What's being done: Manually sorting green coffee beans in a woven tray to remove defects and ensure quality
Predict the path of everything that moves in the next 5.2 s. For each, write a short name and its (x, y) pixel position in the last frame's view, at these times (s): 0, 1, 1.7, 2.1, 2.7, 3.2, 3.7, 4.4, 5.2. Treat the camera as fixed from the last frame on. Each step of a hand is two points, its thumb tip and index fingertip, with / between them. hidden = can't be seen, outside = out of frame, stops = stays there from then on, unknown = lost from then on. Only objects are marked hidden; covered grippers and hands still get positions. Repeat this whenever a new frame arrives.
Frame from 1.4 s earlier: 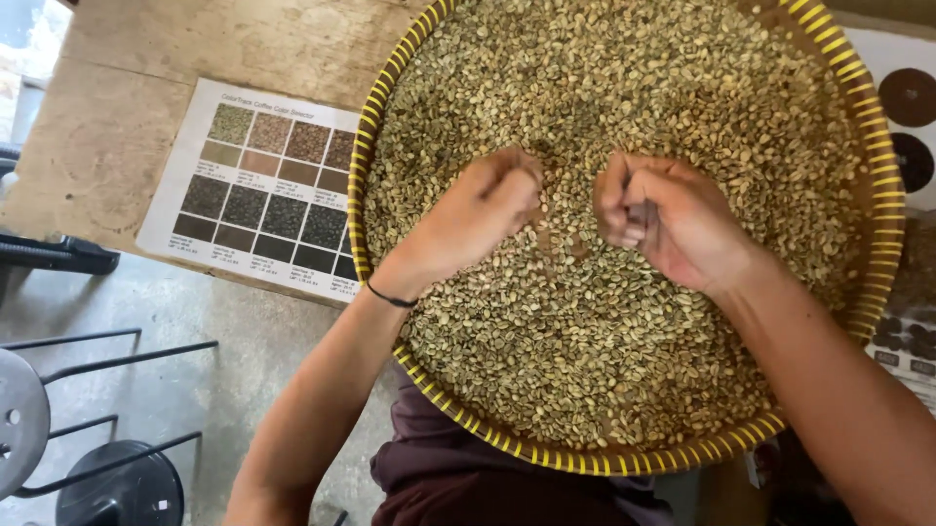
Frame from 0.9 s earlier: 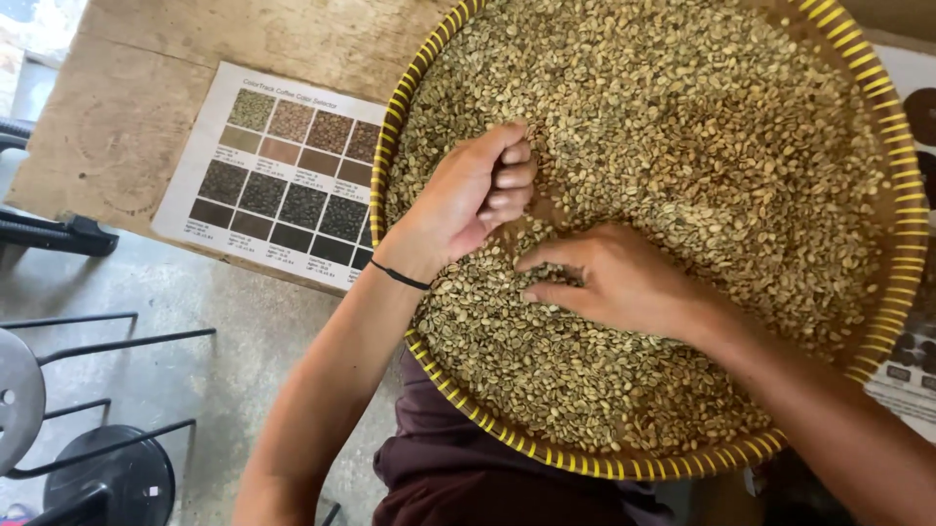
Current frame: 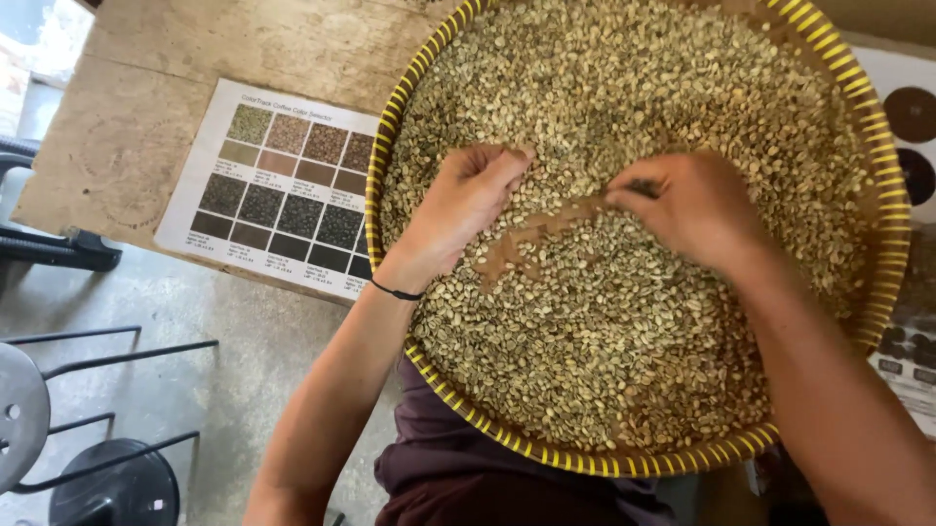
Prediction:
handful of dark defective coffee beans: hidden hidden hidden hidden (561, 161) (604, 172) (647, 182) hidden hidden
left hand: (526, 157)/(516, 187) (557, 261)/(562, 261) (539, 245)/(565, 216) (547, 248)/(563, 218) (566, 138)/(576, 145) (704, 114)/(722, 97) (794, 201)/(795, 177) (645, 171)/(610, 83) (624, 253)/(633, 219)
right hand: (629, 205)/(618, 205) (644, 202)/(630, 199) (662, 188)/(648, 189) (686, 194)/(679, 195) (609, 239)/(600, 238) (687, 127)/(670, 134) (686, 134)/(685, 162) (672, 146)/(682, 204) (647, 159)/(687, 196)

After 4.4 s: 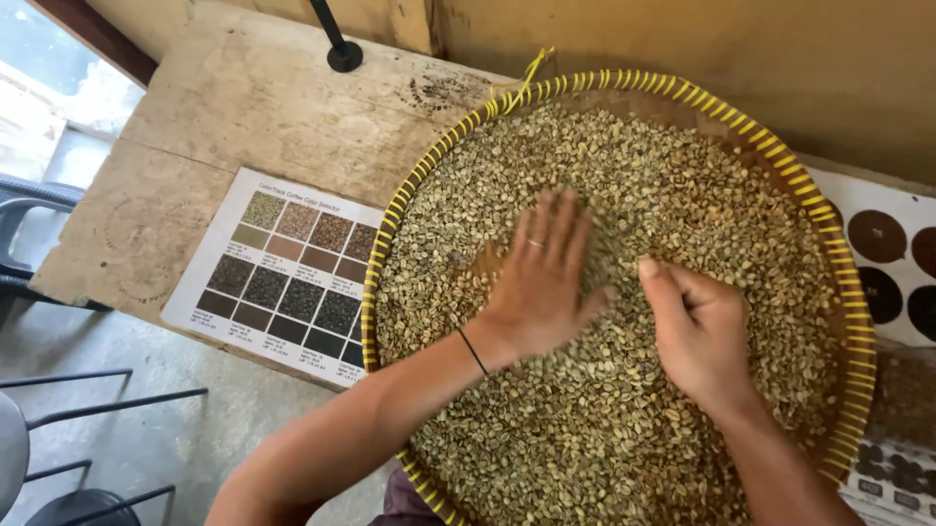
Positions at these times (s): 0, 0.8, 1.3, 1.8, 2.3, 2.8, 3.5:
left hand: (623, 287)/(592, 204) (602, 367)/(611, 333) (422, 260)/(429, 273) (439, 260)/(439, 264) (457, 252)/(450, 252) (459, 262)/(456, 254) (464, 257)/(468, 255)
right hand: (645, 273)/(655, 327) (628, 266)/(665, 302) (617, 276)/(663, 311) (617, 275)/(662, 310) (619, 277)/(658, 315) (610, 280)/(642, 323) (600, 291)/(624, 333)

